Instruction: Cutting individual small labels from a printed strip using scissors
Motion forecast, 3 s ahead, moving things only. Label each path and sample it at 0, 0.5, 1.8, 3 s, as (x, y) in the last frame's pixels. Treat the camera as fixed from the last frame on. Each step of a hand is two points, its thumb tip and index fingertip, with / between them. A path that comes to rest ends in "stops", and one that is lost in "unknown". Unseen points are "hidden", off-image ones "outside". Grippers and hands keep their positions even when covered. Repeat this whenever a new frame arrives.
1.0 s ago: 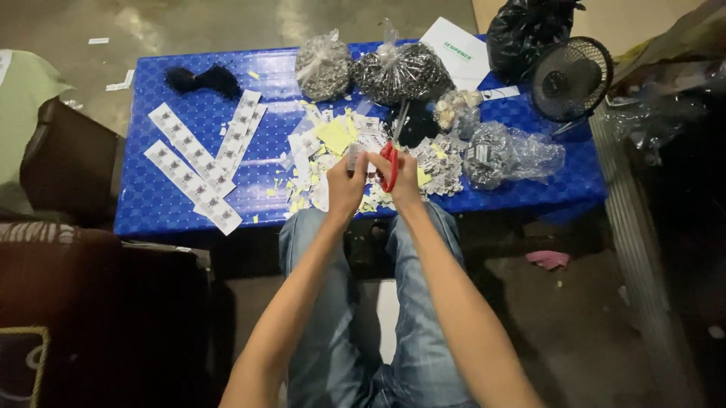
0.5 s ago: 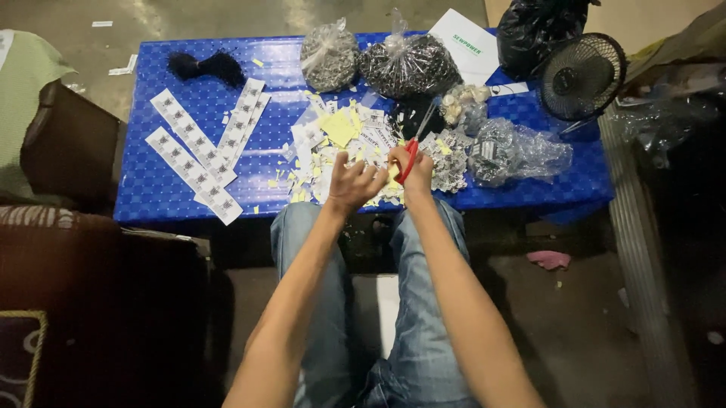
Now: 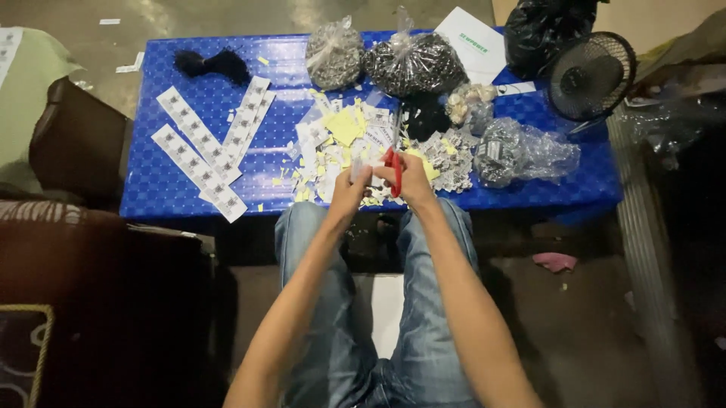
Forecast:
red-handled scissors: (395, 156) (389, 157) (386, 143) (377, 164)
small printed label piece: (358, 169) (350, 165) (367, 159) (353, 144)
left hand: (368, 165)/(370, 177) (355, 165)/(363, 168) (377, 165)/(372, 176) (359, 144)/(359, 164)
right hand: (371, 168)/(381, 166) (374, 160)/(373, 149) (366, 162)/(371, 159) (367, 175)/(367, 181)

